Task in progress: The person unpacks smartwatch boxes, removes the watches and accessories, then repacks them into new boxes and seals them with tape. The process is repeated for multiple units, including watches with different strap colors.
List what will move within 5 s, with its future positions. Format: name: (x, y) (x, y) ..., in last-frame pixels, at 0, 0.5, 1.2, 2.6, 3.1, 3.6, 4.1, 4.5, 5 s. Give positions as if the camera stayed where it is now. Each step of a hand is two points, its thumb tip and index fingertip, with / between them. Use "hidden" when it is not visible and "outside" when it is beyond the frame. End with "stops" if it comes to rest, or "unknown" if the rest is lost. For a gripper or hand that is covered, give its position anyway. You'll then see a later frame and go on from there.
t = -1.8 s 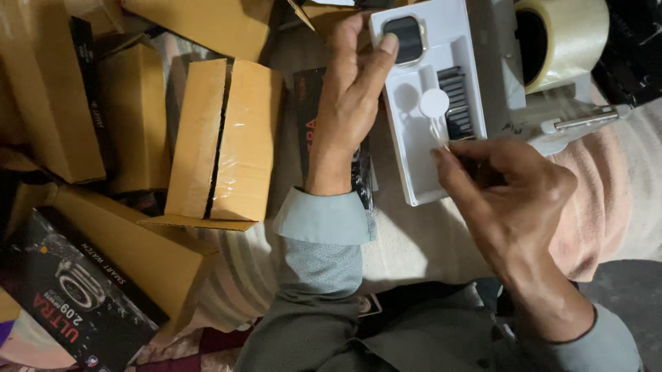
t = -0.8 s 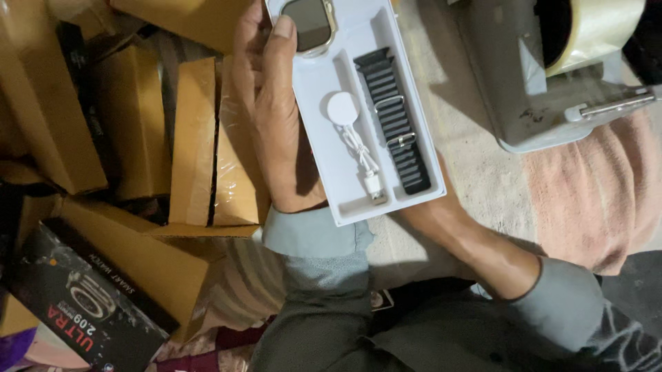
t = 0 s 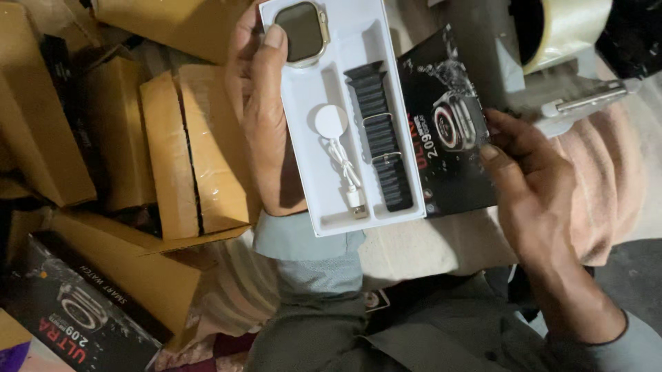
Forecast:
white tray with smartwatch and strap: (343, 114) (351, 110) (347, 114) (353, 116) (350, 114) (395, 106) (409, 96) (413, 94) (406, 99)
white charging cable: (339, 153) (347, 148) (337, 158) (349, 157) (345, 154) (399, 139) (405, 133) (406, 139) (399, 133)
black Ultra smartwatch box lid: (440, 124) (456, 197) stops
white instruction leaflet with QR codes: hidden hidden (444, 142) (426, 133) (417, 88) (532, 34) (466, 118) (473, 126) (429, 111)
left hand: (272, 40)/(286, 15) (277, 38)/(280, 9) (279, 44)/(289, 17) (304, 46)/(313, 24) (300, 45)/(307, 19) (333, 48)/(330, 28) (347, 45)/(348, 21) (350, 44)/(353, 22) (347, 49)/(348, 25)
right hand: (489, 155)/(494, 119) (404, 198)/(422, 157) (444, 136)/(454, 112) (418, 157)/(432, 100) (399, 74)/(414, 46) (618, 4)/(617, 0) (505, 140)/(515, 132) (499, 134)/(510, 126) (459, 113)/(476, 96)

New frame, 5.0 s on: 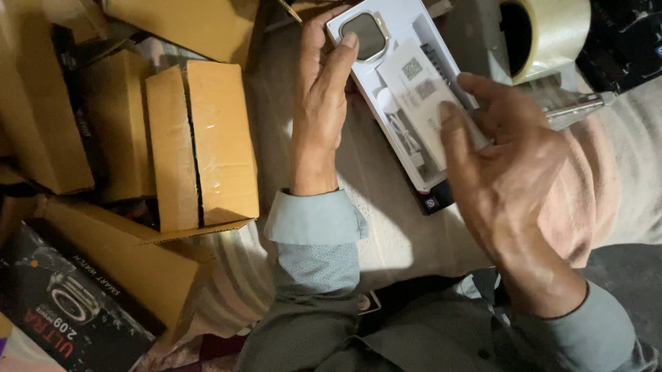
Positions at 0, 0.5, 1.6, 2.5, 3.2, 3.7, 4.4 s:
white tray with smartwatch and strap: (405, 93) (395, 96) (378, 99) (384, 133) hidden hidden hidden
white charging cable: (398, 126) (397, 128) (366, 141) hidden hidden hidden hidden
black Ultra smartwatch box lid: (437, 196) (437, 196) (509, 175) (415, 95) (419, 104) (431, 105) (414, 119)
white instruction leaflet with QR codes: (429, 103) (425, 110) (402, 124) hidden hidden hidden hidden
left hand: (351, 42)/(352, 20) (337, 34)/(334, 7) (310, 29)/(320, 13) (346, 27)/(357, 11) (402, 60)/(366, 52) (391, 63)/(370, 45) (388, 39)/(360, 61)
right hand: (458, 105)/(474, 90) (480, 184)/(502, 164) (500, 243)/(563, 195) (381, 185)/(456, 94) (395, 188)/(438, 112) (396, 184)/(415, 122) (399, 183)/(420, 128)

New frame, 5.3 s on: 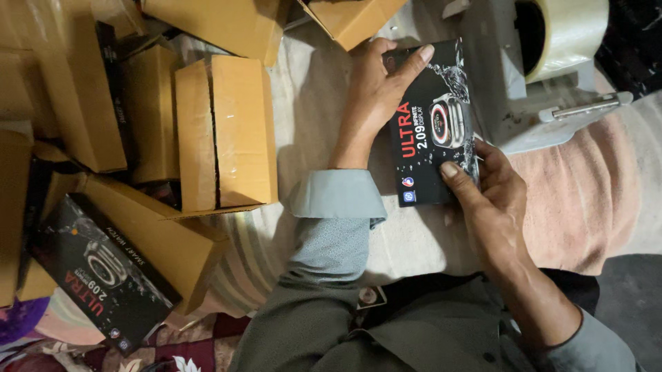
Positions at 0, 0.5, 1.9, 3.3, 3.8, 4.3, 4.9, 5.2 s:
black Ultra smartwatch box lid: (431, 122) (436, 128) (540, 130) (540, 130) (540, 130) (454, 124) outside outside
brown cardboard shipping box: (215, 23) (215, 23) outside (523, 217) (451, 171) (367, 172) (454, 124) (459, 127)
left hand: (427, 54)/(401, 48) (385, 60)/(375, 83) (219, 36)/(179, 35) (535, 248)/(543, 169) (438, 114)/(412, 164) (327, 133)/(342, 131) (448, 59)/(437, 70) (544, 5)/(499, 44)
right hand: (446, 168)/(460, 144) (452, 171)/(463, 142) (468, 215)/(529, 186) (637, 203)/outside (551, 169)/(521, 154) (424, 164)/(488, 120) outside outside

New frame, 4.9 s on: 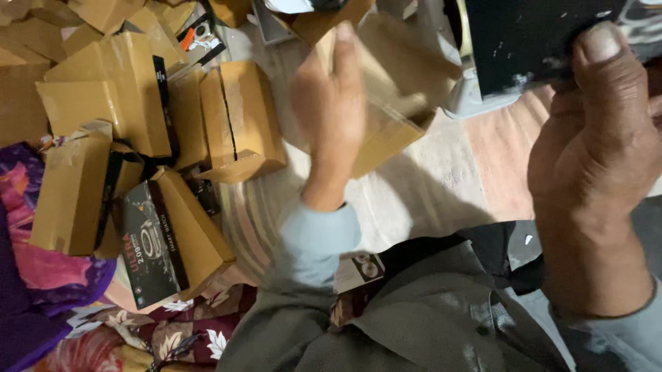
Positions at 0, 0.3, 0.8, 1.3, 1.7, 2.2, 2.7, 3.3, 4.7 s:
black Ultra smartwatch box lid: (559, 36) (539, 32) (506, 41) (428, 54) (428, 72) (447, 86) hidden hidden hidden
brown cardboard shipping box: (383, 98) (393, 102) (399, 105) (399, 100) (419, 84) (423, 97) (429, 89) (386, 108) (373, 113)
left hand: (340, 45)/(351, 58) (390, 1)/(397, 36) (394, 2)/(397, 39) (405, 37)/(395, 26) (449, 145)/(400, 41) (468, 143)/(433, 71) (471, 118)/(470, 52) (449, 127)/(447, 74) (458, 123)/(434, 75)
right hand: (587, 63)/(600, 57) (495, 70)/(528, 51) (503, 71)/(573, 2) (426, 109)/(450, 74) (470, 111)/(497, 58) (475, 85)/(469, 49) (438, 130)/(480, 49) (519, 58)/(537, 57) (501, 106)/(495, 118)

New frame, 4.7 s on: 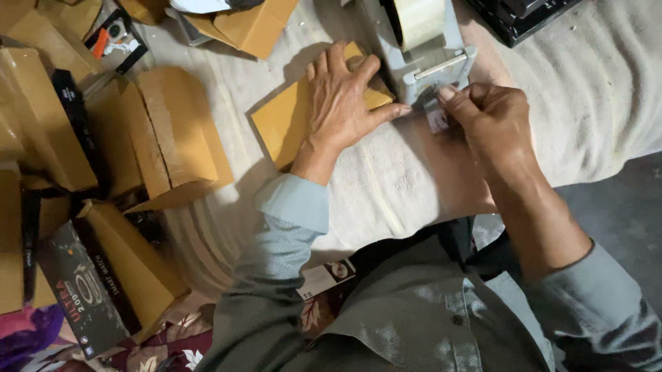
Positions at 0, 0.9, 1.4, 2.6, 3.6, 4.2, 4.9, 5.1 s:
brown cardboard shipping box: (316, 109) (320, 123) (340, 118) (338, 131) (297, 110) (324, 131) (303, 119) (305, 115)
strip of clear tape: (437, 112) (447, 147) (367, 135) (359, 142) hidden hidden hidden hidden
left hand: (406, 111)/(375, 60) (351, 100)/(334, 55) (338, 136)/(319, 142) (379, 192)/(312, 91) (286, 81)/(245, 74) (264, 112)/(228, 83) (253, 100)/(247, 108) (277, 105)/(245, 95)
right hand: (446, 92)/(442, 104) (471, 123)/(453, 143) (386, 115)/(378, 139) (346, 152)/(355, 156) (341, 160)/(352, 148) (372, 131)/(410, 81) (325, 91)/(334, 49) (316, 103)/(336, 56)

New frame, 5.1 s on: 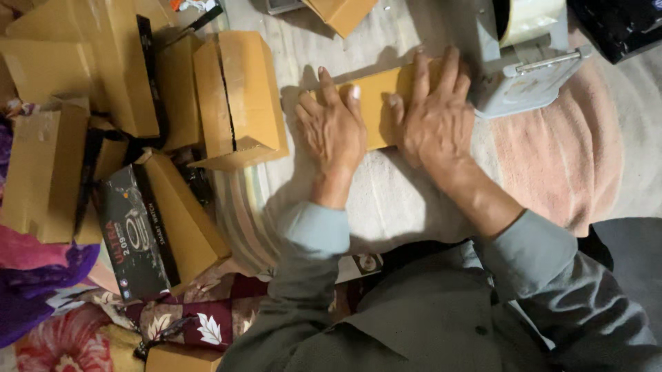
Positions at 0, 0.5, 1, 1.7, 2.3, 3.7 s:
brown cardboard shipping box: (378, 106) (373, 86) (376, 95) (376, 91) (380, 89) (396, 91)
left hand: (352, 91)/(321, 75) (369, 79)/(349, 58) (363, 71)/(342, 74) (359, 79)/(345, 64) (398, 132)/(373, 96) (390, 134)/(363, 74)
right hand: (394, 97)/(426, 53) (378, 78)/(392, 42) (385, 74)/(407, 56) (370, 74)/(396, 55) (402, 158)/(404, 104) (422, 150)/(450, 96)

